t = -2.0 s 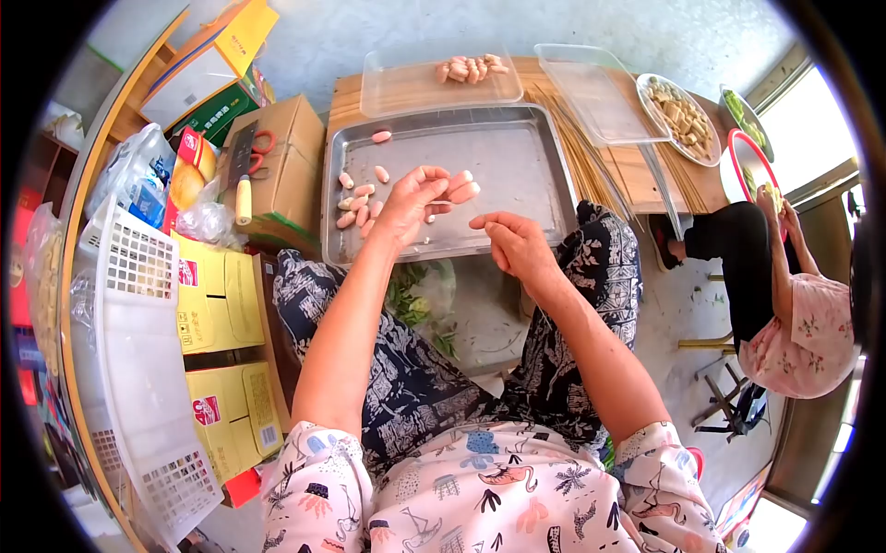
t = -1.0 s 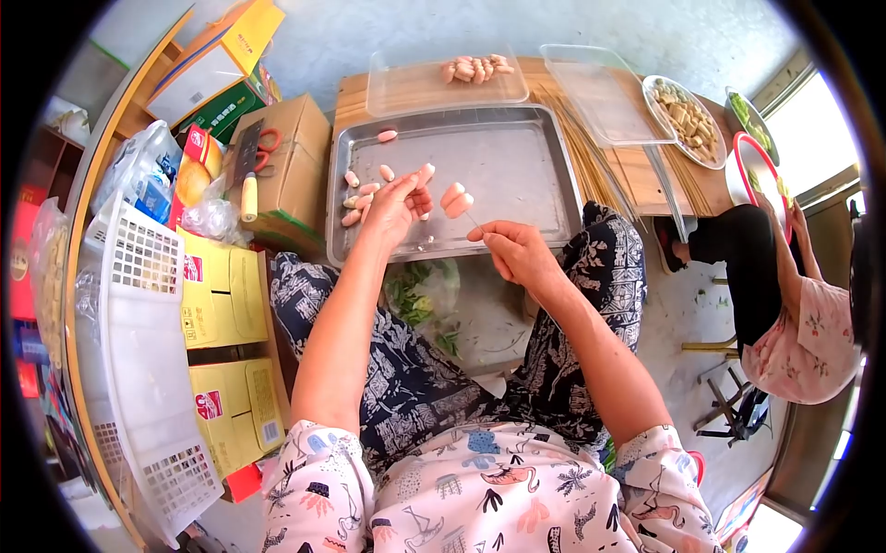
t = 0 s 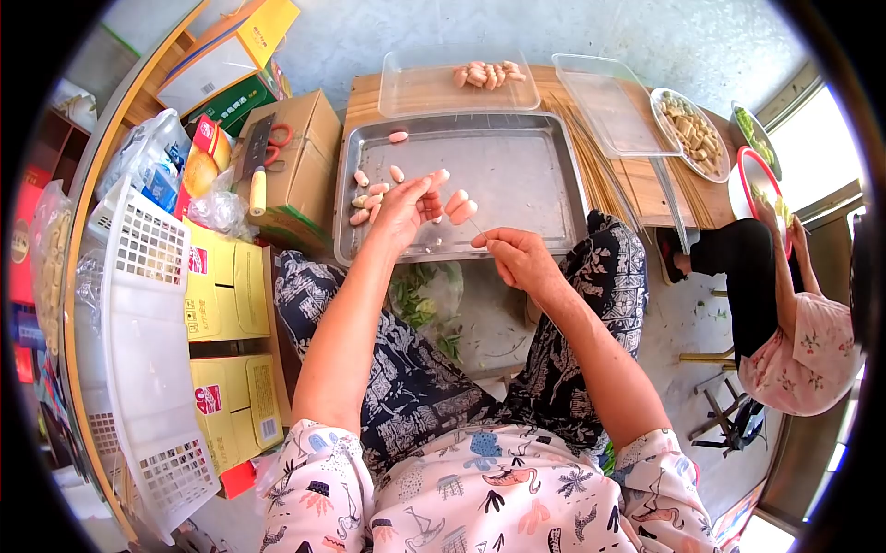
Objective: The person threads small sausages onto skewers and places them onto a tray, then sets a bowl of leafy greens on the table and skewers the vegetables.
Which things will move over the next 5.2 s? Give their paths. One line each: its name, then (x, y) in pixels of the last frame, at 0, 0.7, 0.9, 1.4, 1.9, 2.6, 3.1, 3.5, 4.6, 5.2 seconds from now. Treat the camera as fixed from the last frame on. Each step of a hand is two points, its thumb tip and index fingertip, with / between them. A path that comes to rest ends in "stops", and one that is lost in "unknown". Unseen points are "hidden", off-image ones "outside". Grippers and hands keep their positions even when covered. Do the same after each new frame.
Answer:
skewer with small sausages: hidden (468, 209) (470, 207) (485, 216) (495, 214) (483, 225) (480, 228) (479, 230) (510, 186) (500, 201)
small pink sausage: (438, 180) (454, 185) (458, 183) (475, 192) (485, 192) (468, 206) (465, 208) (464, 211) (507, 160) (488, 176)
small pink sausage: hidden hidden hidden hidden hidden (440, 179) (439, 180) (439, 180) (483, 210) (491, 229)
left hand: (428, 178)/(443, 179) (444, 183)/(453, 187) (448, 181)/(456, 185) (455, 188)/(467, 193) (443, 226)/(443, 217) (432, 179)/(442, 178) (428, 178)/(440, 182) (430, 179)/(442, 177) (471, 207)/(474, 202) (477, 228)/(483, 223)

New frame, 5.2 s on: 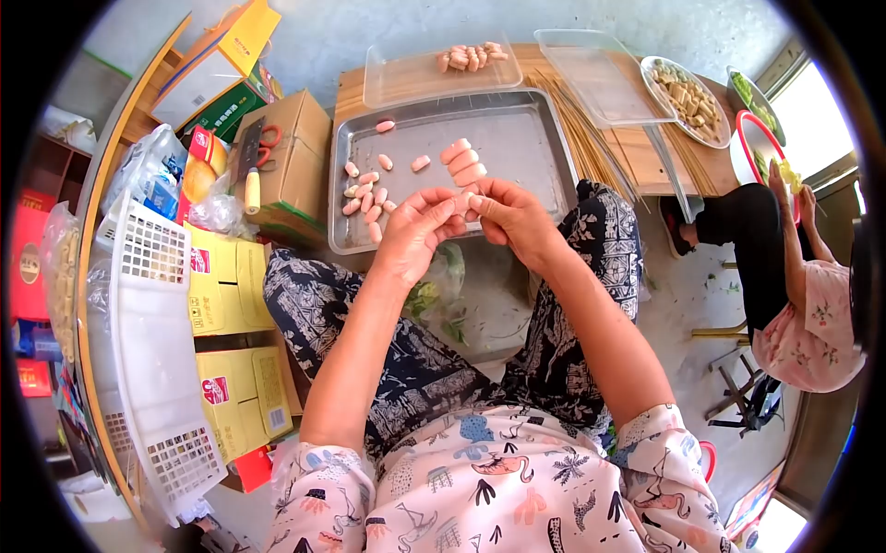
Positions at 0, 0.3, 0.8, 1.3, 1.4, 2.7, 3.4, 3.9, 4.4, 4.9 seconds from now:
left hand: (450, 203)/(457, 198) (454, 200)/(458, 193) (454, 203)/(462, 192) (450, 198)/(462, 191) (438, 194)/(457, 192) (433, 296)/(433, 296) (413, 251)/(414, 251) (397, 291)/(394, 292) (392, 281)/(390, 283) (367, 281)/(369, 283)
right hand: (475, 196)/(468, 202) (482, 191)/(474, 199) (493, 189)/(476, 196) (487, 195)/(471, 200) (479, 201)/(462, 202) (491, 193)/(474, 193) (494, 184)/(477, 187) (490, 190)/(473, 190) (487, 188)/(469, 191) (493, 192)/(475, 195)

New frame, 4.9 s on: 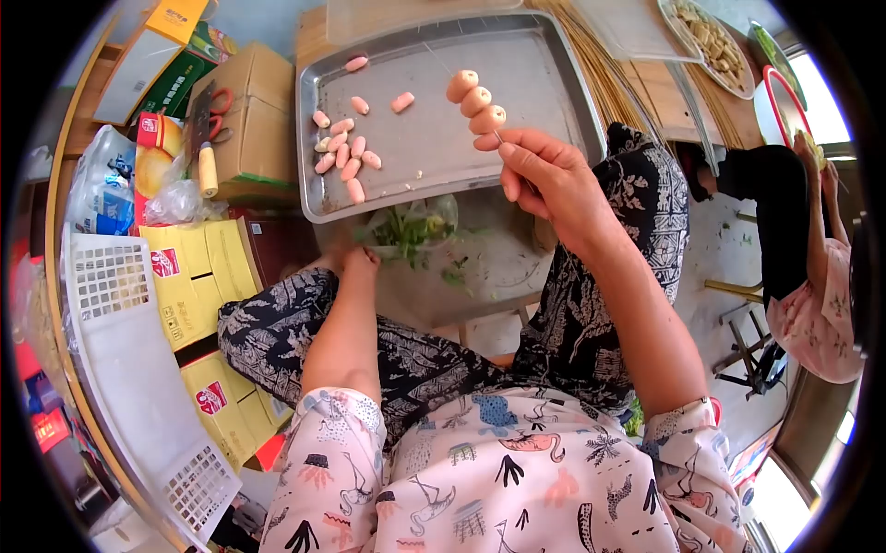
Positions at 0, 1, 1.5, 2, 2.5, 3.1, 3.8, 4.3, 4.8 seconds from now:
skewer with small sausages: (486, 119) (481, 119) (501, 109) (501, 116) (481, 130) (473, 124) (439, 129) (476, 110) (469, 111)
small pink sausage: (461, 86) (455, 87) (479, 75) (479, 83) (456, 98) (452, 92) (407, 98) (453, 74) (446, 78)
small pink sausage: (371, 160) (371, 160) (371, 160) (375, 153) (378, 147) (464, 149) (357, 155) stops
left hand: (356, 238)/(359, 241) (368, 226)/(377, 227) (390, 193)/(393, 194) (384, 161)/(375, 155) (385, 151)/(379, 148) (456, 164)/(452, 146) (415, 145)/(450, 148) (463, 237)/(476, 247) (402, 244)/(410, 243)
right hand: (508, 146)/(482, 148) (502, 145)/(477, 147) (522, 143)/(497, 142) (522, 151)/(498, 150) (501, 162)/(479, 163) (474, 155)/(475, 159) (456, 166)/(442, 160) (490, 149)/(468, 139) (487, 148)/(465, 140)

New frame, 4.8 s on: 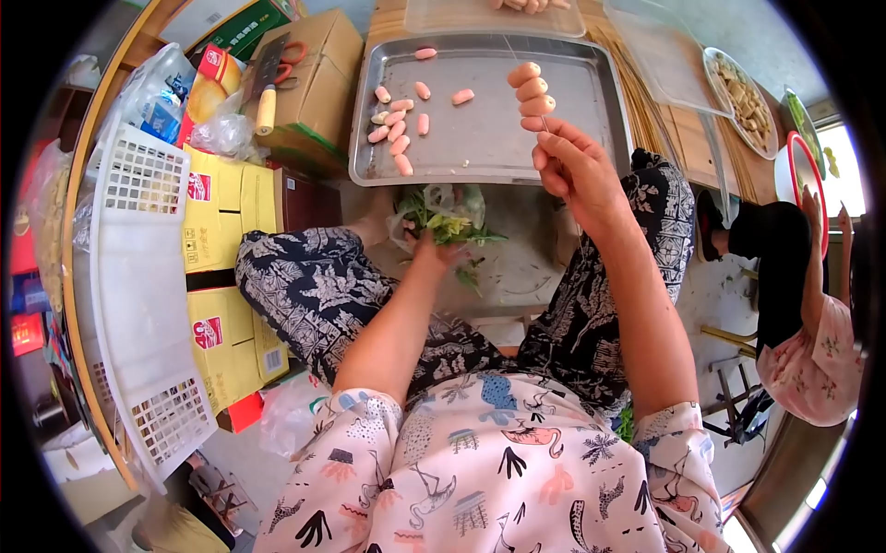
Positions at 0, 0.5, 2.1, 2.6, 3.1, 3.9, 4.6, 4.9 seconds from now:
skewer with small sausages: (536, 105) (547, 103) (485, 137) (486, 139) (488, 136) (490, 133) (469, 120) (460, 114)
small pink sausage: (523, 75) (536, 71) (461, 112) (461, 112) (464, 109) (468, 106) (450, 93) (438, 89)
small pink sausage: (403, 165) hidden (423, 79) (424, 76) (426, 75) (453, 84) (439, 81) (427, 78)
left hand: (429, 228)/(436, 230) (419, 159)/(415, 152) (407, 75)/(423, 77) (407, 73)/(422, 77) (411, 74)/(426, 71) (440, 79)/(453, 84) (445, 77)/(446, 93) (432, 69)/(422, 98)
right hand: (545, 138)/(527, 128) (556, 135)/(537, 126) (508, 161)/(487, 166) (510, 163)/(487, 166) unknown

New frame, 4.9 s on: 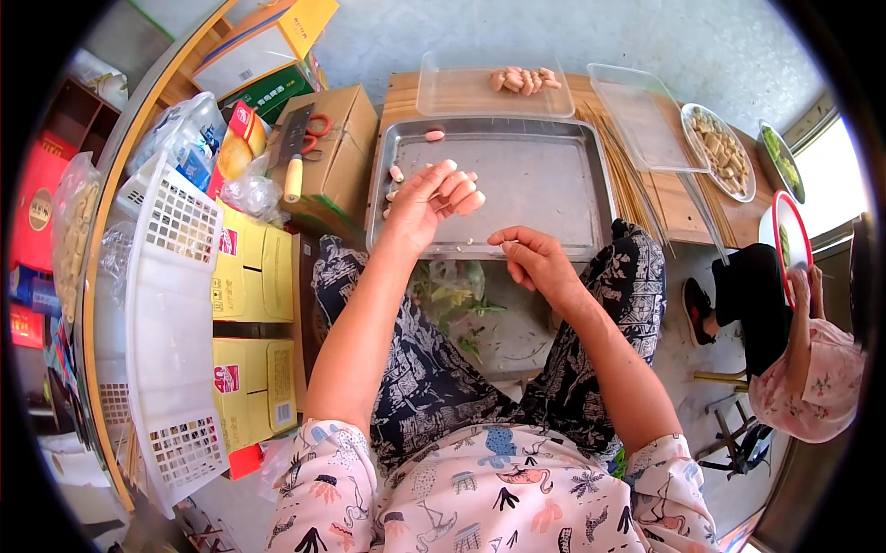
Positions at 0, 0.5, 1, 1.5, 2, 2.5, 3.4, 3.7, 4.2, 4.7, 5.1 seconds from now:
skewer with small sausages: (469, 203) (462, 211) (463, 214) (462, 210) (461, 210) (460, 210) (468, 202) (461, 207) (455, 204) (434, 199) (458, 150)
small pink sausage: (453, 181) hidden hidden hidden hidden hidden (460, 181) (452, 184) (445, 186) (420, 181) (446, 136)
small pink sausage: (443, 170) (443, 178) (448, 180) (445, 177) (444, 176) (442, 175) (452, 167) (445, 171) (438, 171) (411, 170) (436, 127)
left hand: (448, 163)/(439, 188) (441, 167)/(448, 181) (446, 168)/(452, 180) (440, 170)/(446, 177) (438, 169)/(445, 174) (434, 170)/(442, 178) (474, 182)/(471, 180) (445, 164)/(456, 185) (439, 165)/(448, 183) (418, 162)/(424, 178) (404, 160)/(419, 160)
right hand: (507, 245)/(493, 245) (492, 256)/(481, 257) (481, 269)/(474, 270) stops

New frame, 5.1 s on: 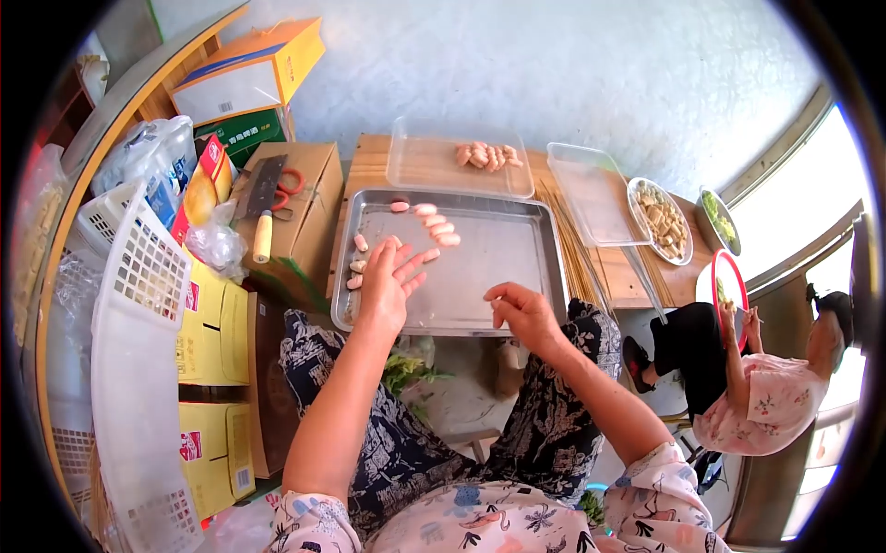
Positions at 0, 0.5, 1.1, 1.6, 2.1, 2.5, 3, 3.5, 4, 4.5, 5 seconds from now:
skewer with small sausages: (446, 236) (502, 154) (495, 162) stops
thin bare skewer: hidden hidden hidden hidden hidden hidden hidden (611, 293) (486, 386) (473, 335) (513, 286)
left hand: (392, 240)/(401, 240) (418, 246)/(424, 241) (439, 246)/(450, 243) (448, 251)/(456, 248) (464, 261)/(471, 260) (467, 263)/(473, 261) (465, 263)/(472, 261) (459, 260)/(465, 262) (414, 251)/(425, 247) (446, 273)/(455, 272) (405, 214)/(408, 211)
right hand: (497, 306)/(490, 301) (521, 195)/(518, 196) (506, 182)/(508, 185) (612, 256)/(611, 260) (610, 309)/(610, 309) (604, 304)/(606, 304) (608, 306)/(605, 306) (616, 293)/(620, 303) (496, 390)/(499, 398) (463, 322)/(456, 327) (513, 274)/(498, 280)

